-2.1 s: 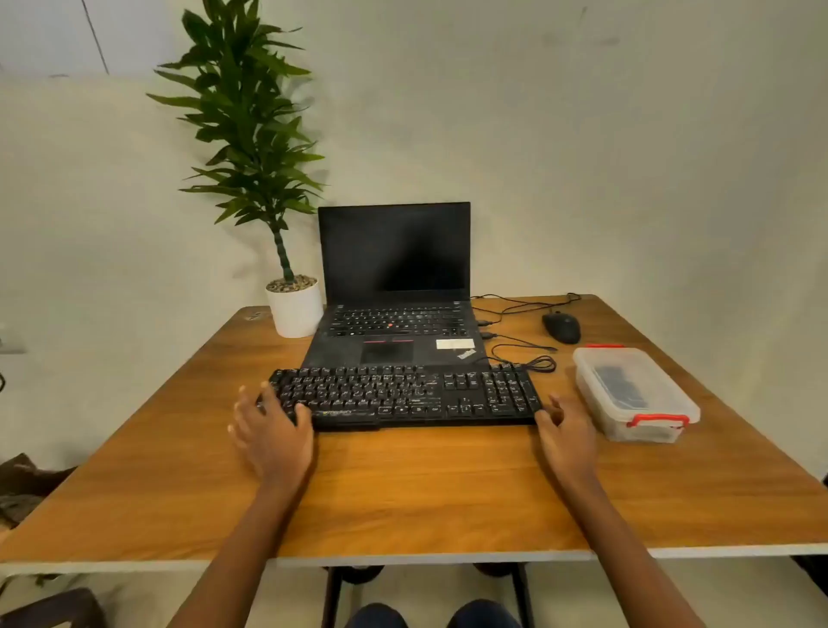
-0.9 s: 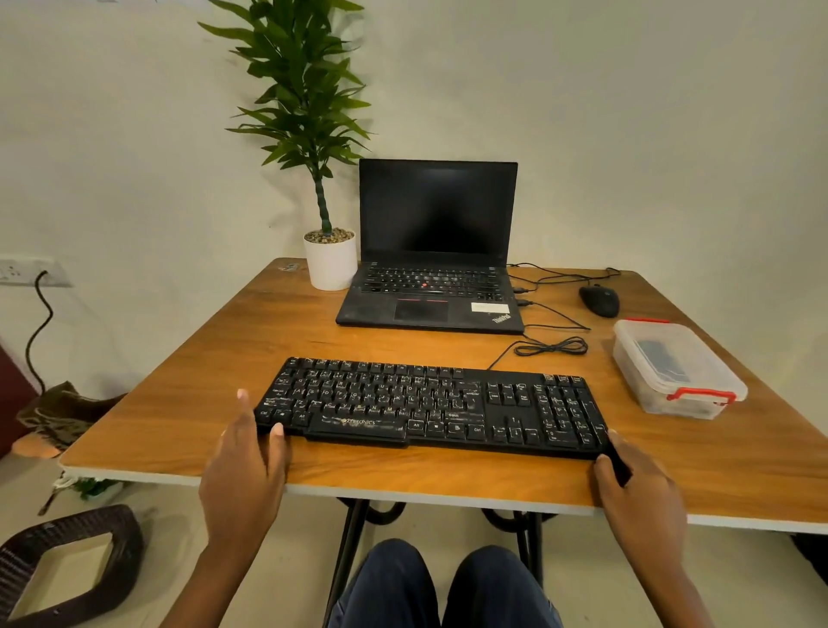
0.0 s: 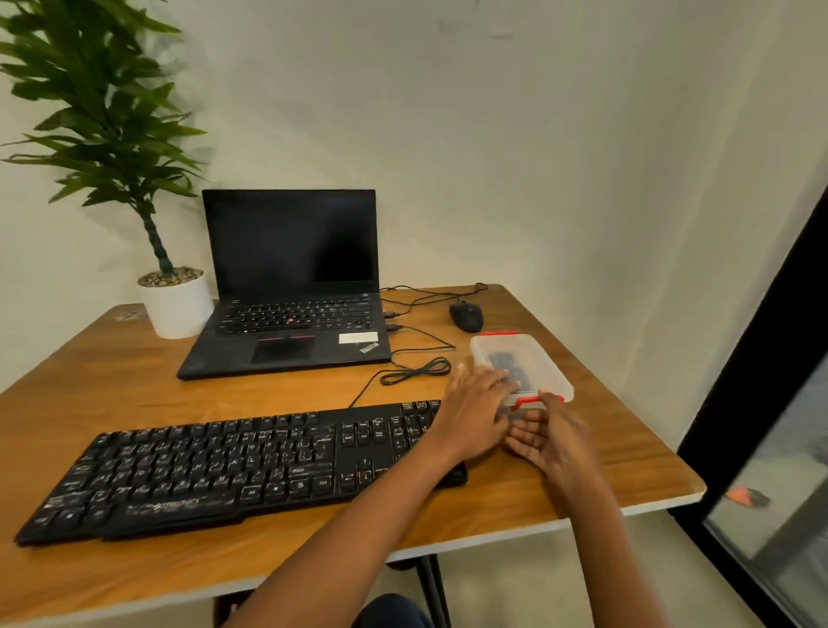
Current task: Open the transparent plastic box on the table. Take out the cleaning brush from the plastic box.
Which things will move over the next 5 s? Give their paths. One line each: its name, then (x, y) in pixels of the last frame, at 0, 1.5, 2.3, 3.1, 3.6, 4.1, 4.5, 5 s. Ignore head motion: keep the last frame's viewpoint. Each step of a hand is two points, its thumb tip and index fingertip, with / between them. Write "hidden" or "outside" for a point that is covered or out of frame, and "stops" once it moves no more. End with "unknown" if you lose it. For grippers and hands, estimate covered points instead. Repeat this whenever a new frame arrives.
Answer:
clear plastic box with red latches: (520, 378) (523, 382) (520, 381) (520, 381) (516, 380) (503, 380) (486, 391) (486, 391)
clear plastic lid: (520, 365) (520, 368) (522, 368) (593, 376) (581, 389) (591, 396) stops
black cleaning brush: (510, 369) (510, 369) (510, 369) (510, 369) (510, 369) (504, 372) (491, 345) (405, 482)
left hand: (508, 407)/(515, 370) (528, 398)/(521, 372) (514, 416)/(484, 375) (523, 423)/(511, 374) (519, 421)/(507, 374) (510, 413)/(488, 374) (457, 369)/(437, 327) (391, 512)/(380, 429)
right hand: (539, 387)/(516, 410) (520, 318)/(515, 335) (510, 400)/(538, 367) (629, 398)/(642, 394) (614, 402)/(642, 395) (492, 383)/(507, 361) (474, 359)/(495, 315) (397, 529)/(390, 451)

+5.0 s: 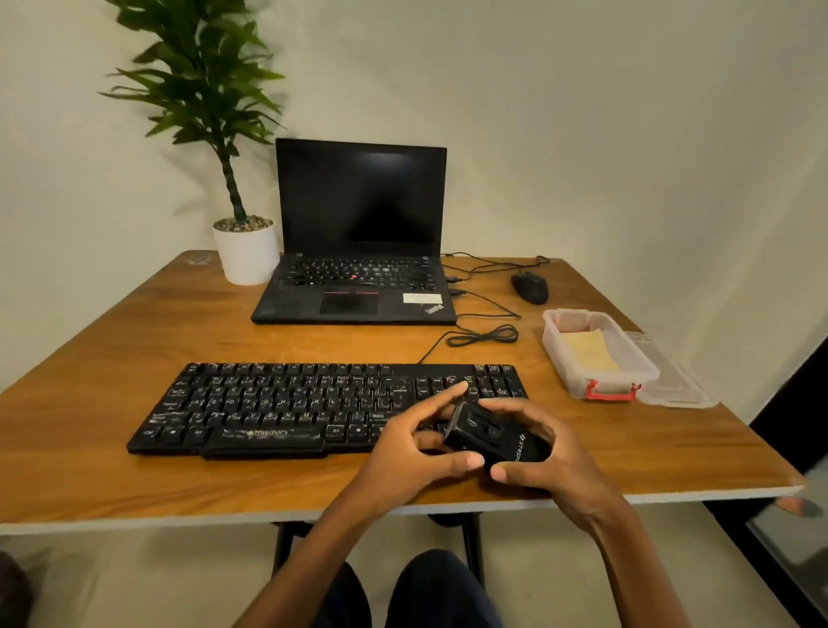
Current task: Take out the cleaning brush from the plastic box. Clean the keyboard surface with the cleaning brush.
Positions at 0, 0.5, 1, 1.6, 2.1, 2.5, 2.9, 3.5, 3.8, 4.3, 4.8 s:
black cleaning brush: (498, 438) (493, 456) (484, 459) (493, 448) (594, 394) (577, 401) (568, 392) (556, 395) (543, 382) (566, 387) (545, 361)
left hand: (483, 465)/(469, 384) (475, 487)/(473, 413) (472, 490)/(469, 419) (489, 487)/(467, 422) (495, 437)/(462, 408) (490, 441)/(453, 416) (492, 440)/(452, 420) (493, 439)/(454, 421) (493, 446)/(453, 421) (496, 442)/(461, 400) (489, 434)/(452, 415)
right hand: (494, 481)/(481, 406) (484, 450)/(479, 432) (468, 449)/(487, 450) (484, 478)/(482, 432) (610, 365)/(612, 364) (576, 372)/(590, 368) (549, 369)/(553, 372) (537, 371)/(541, 381) (523, 362)/(528, 370) (556, 363)/(558, 365) (529, 345)/(530, 347)

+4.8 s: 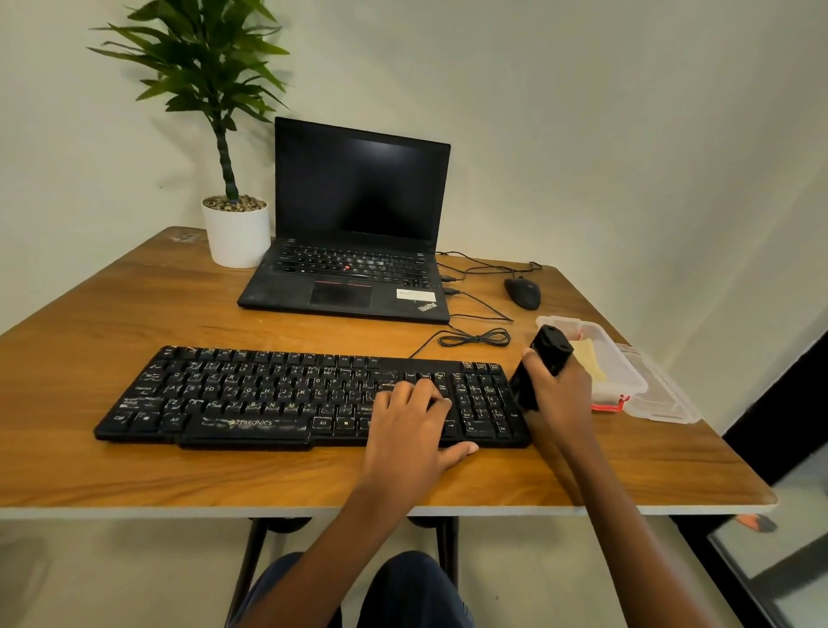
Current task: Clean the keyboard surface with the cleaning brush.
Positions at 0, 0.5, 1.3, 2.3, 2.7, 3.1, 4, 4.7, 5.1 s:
black cleaning brush: (540, 366) (536, 364) (530, 370) (502, 325) (523, 351) (517, 347) (527, 382) (538, 396) (533, 394)
right hand: (525, 349)/(526, 351) (523, 342)/(524, 350) (515, 347)/(517, 355) (489, 313)/(492, 319) (510, 327)/(513, 334) (505, 326)/(509, 327) (511, 360)/(515, 356) (529, 366)/(525, 367) (526, 365)/(522, 363)

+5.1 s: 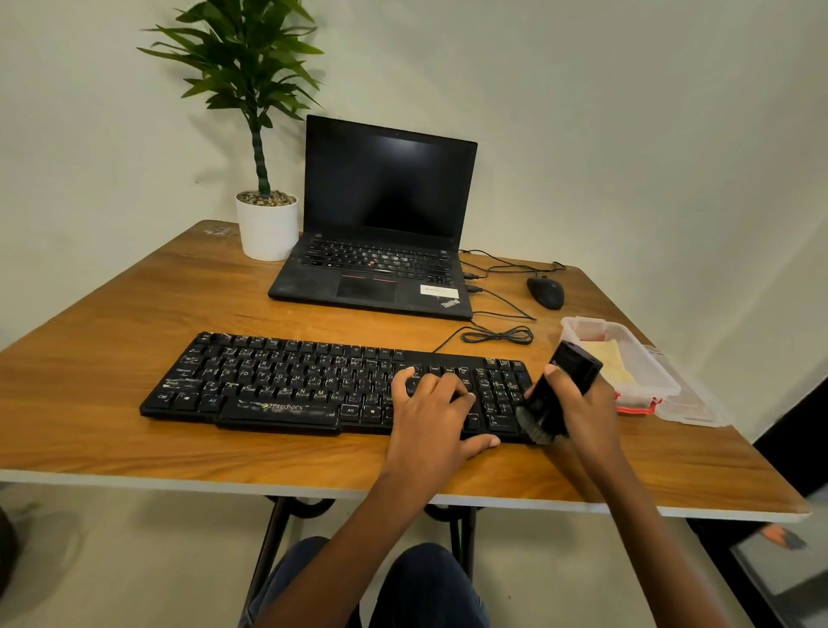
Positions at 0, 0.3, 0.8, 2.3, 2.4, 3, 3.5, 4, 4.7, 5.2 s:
black cleaning brush: (559, 390) (539, 365) (544, 371) (535, 350) (527, 333) (530, 332) (546, 349) (528, 327) (537, 338) (545, 377)
right hand: (552, 361)/(548, 359) (526, 345)/(529, 348) (534, 343)/(531, 343) (528, 324)/(524, 332) (519, 311)/(515, 319) (522, 310)/(517, 317) (540, 323)/(539, 325) (515, 308)/(518, 312) (520, 316)/(523, 323) (531, 352)/(528, 358)

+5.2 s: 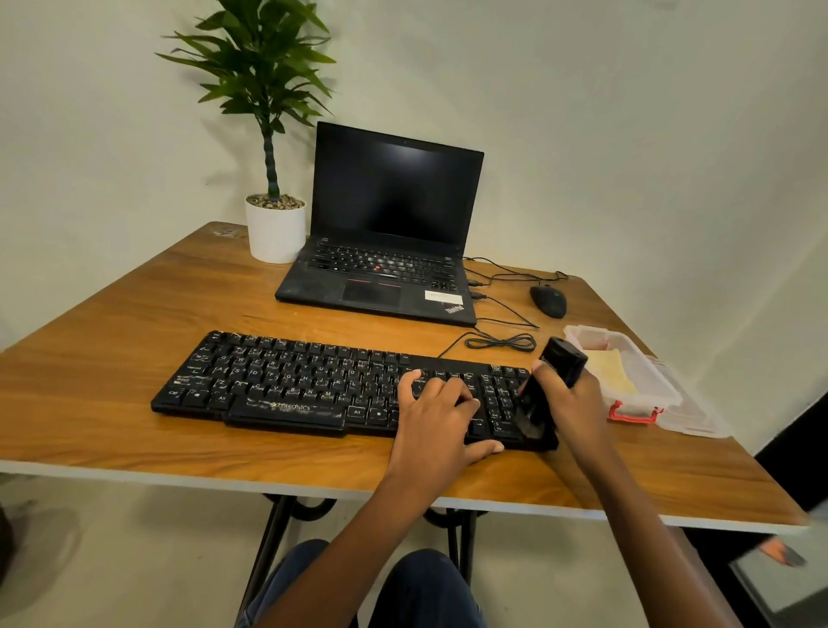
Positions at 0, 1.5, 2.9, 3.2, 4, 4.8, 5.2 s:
black cleaning brush: (549, 383) (536, 382) (520, 352) (535, 380) (531, 373) (509, 336) (512, 329)
right hand: (535, 359)/(532, 364) (523, 349)/(524, 356) (508, 328)/(508, 340) (517, 356)/(526, 360) (516, 350)/(523, 355) (498, 316)/(501, 321) (495, 311)/(498, 319)

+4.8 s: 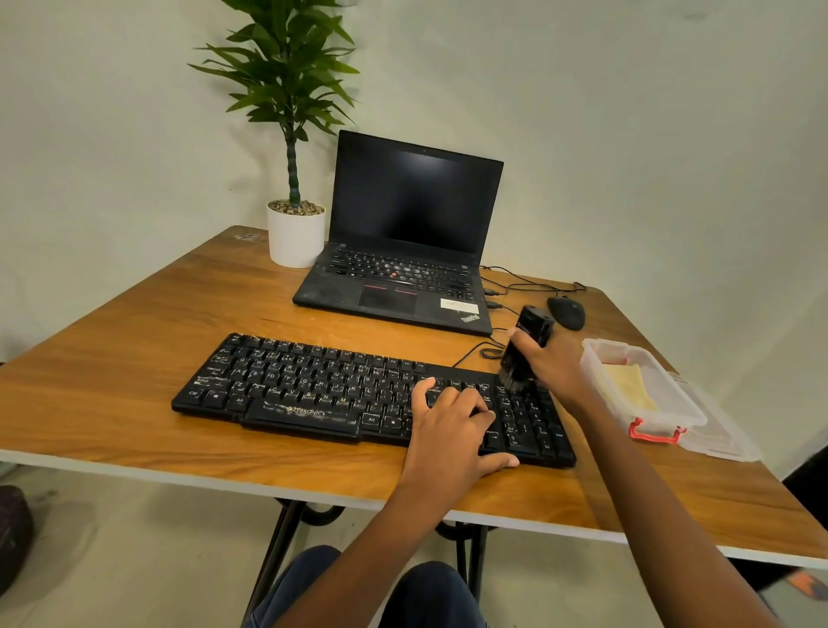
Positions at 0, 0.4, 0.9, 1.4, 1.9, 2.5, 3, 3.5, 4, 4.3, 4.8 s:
black cleaning brush: (525, 347) (529, 340) (524, 339) (519, 341) (513, 341) (565, 352) (556, 389) (535, 414) (557, 398) (554, 398) (538, 390)
right hand: (515, 327)/(518, 332) (512, 322)/(514, 329) (503, 327)/(509, 332) (499, 327)/(506, 330) (493, 329)/(501, 329) (546, 339)/(559, 341) (535, 365)/(544, 365) (515, 385)/(522, 388) (535, 371)/(542, 374) (535, 370)/(541, 376) (519, 368)/(524, 377)

